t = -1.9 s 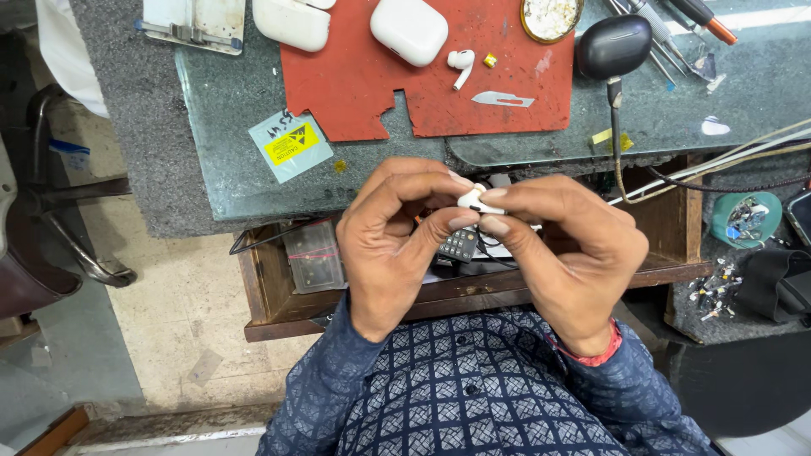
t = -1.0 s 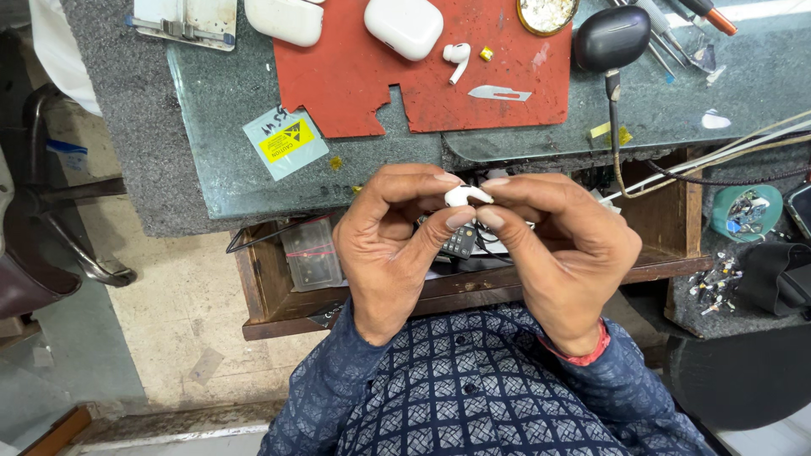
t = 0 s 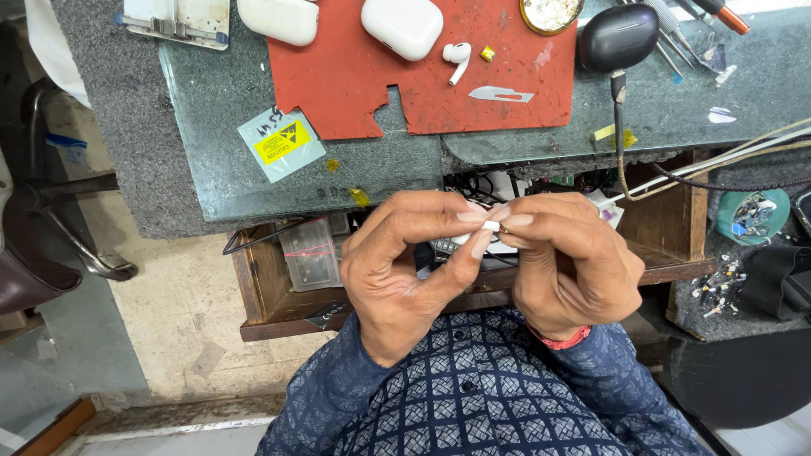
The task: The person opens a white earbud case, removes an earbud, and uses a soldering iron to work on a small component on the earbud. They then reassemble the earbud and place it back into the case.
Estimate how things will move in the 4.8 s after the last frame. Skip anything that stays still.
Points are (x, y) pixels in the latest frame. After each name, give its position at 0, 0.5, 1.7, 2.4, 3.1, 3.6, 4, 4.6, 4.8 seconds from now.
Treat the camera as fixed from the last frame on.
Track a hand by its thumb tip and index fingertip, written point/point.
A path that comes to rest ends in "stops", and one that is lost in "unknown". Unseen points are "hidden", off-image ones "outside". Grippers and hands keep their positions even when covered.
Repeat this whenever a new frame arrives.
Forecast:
white earbud: (487, 227) (488, 229) (469, 248) (468, 275) (468, 280) (466, 284) (464, 287) (481, 262) (483, 266)
left hand: (485, 239)/(469, 219) (485, 240)/(469, 227) (500, 251)/(445, 251) (502, 272)/(457, 281) (506, 272)/(465, 279) (512, 281)/(465, 287) (512, 285)/(454, 295) (484, 274)/(437, 311) (473, 304)/(438, 327)
right hand: (516, 207)/(526, 213) (518, 212)/(530, 215) (506, 219)/(516, 224) (494, 238)/(508, 234) (484, 263)/(503, 239) (486, 269)/(505, 244) (487, 274)/(505, 246) (492, 263)/(497, 240) (488, 264)/(493, 241)

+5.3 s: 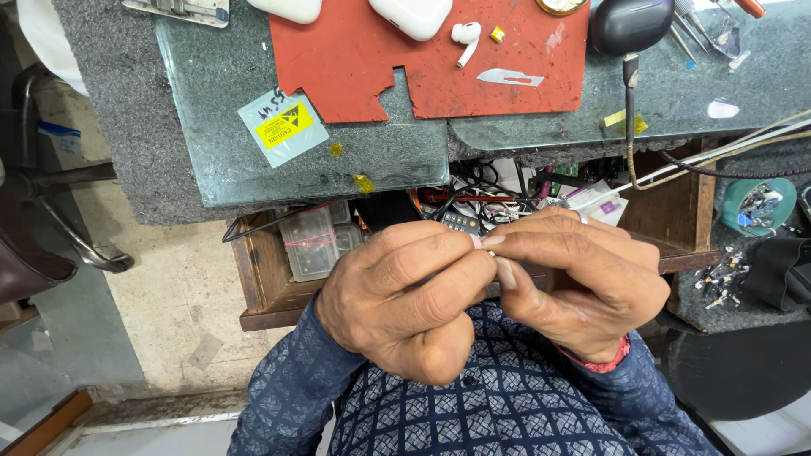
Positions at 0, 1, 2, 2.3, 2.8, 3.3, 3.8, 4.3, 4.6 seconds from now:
white earbud: (490, 255) (494, 262) (468, 247) (447, 201) (412, 121) (412, 113) (411, 114) (414, 117) (416, 118)
black soldering iron: hidden hidden hidden hidden hidden hidden (558, 221) (528, 215) (525, 215)
left hand: (470, 303)/(442, 313) (465, 318)/(441, 325) (472, 276)/(483, 245) (446, 183)/(451, 155) (419, 125)/(413, 94) (410, 119)/(406, 90) (423, 121)/(413, 91) (429, 128)/(418, 94) (432, 132)/(420, 94)
right hand: (487, 259)/(503, 233) (501, 264)/(503, 242) (497, 238)/(509, 214) (571, 173)/(587, 137) unknown

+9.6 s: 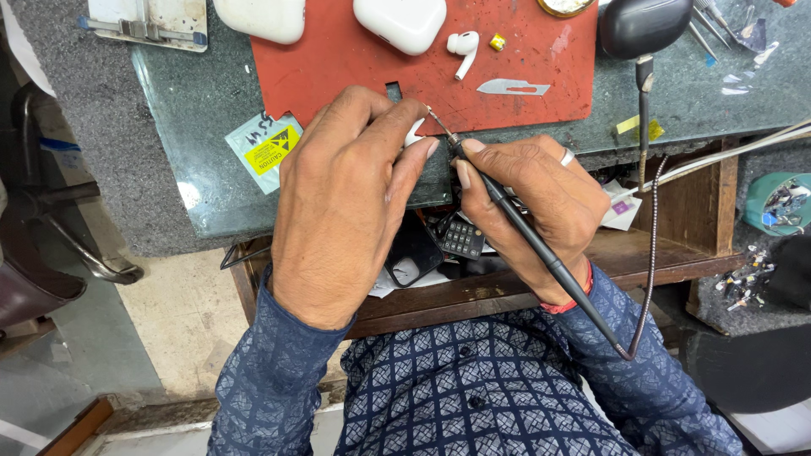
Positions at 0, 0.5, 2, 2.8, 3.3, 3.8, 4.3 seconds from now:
white earbud: (413, 133) (420, 137) (421, 149) stops
black soldering iron: (528, 231) (692, 148) (583, 239) (548, 235) stops
left hand: (429, 148)/(419, 103) (433, 152)/(419, 107) (432, 164)/(414, 125) (430, 169)/(413, 125) stops
right hand: (462, 166)/(474, 149) (627, 77)/(641, 42) (510, 177)/(530, 162) (466, 181)/(488, 167) stops

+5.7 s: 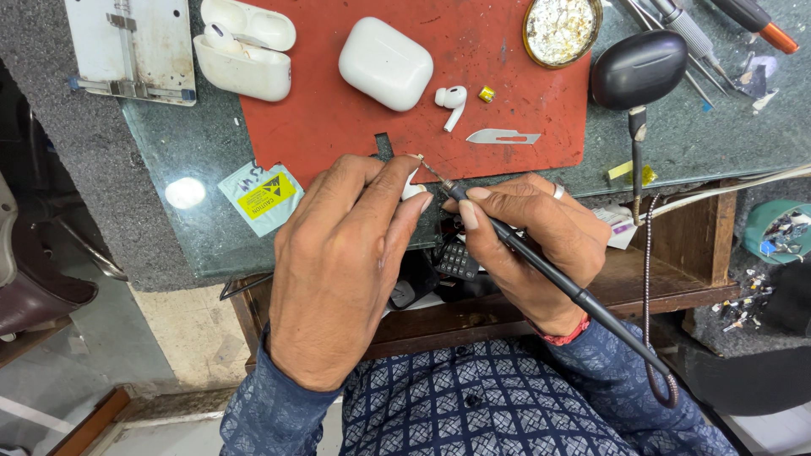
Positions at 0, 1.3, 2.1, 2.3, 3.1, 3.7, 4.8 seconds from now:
black soldering iron: hidden (543, 267) (550, 267) (569, 258) (561, 265) (564, 276) (542, 270)
left hand: (422, 203)/(409, 158) (422, 204)/(411, 154) (422, 202)/(410, 153) (418, 197)/(407, 156) (415, 183)/(422, 151) (420, 182)/(423, 148) (422, 176)/(419, 151)

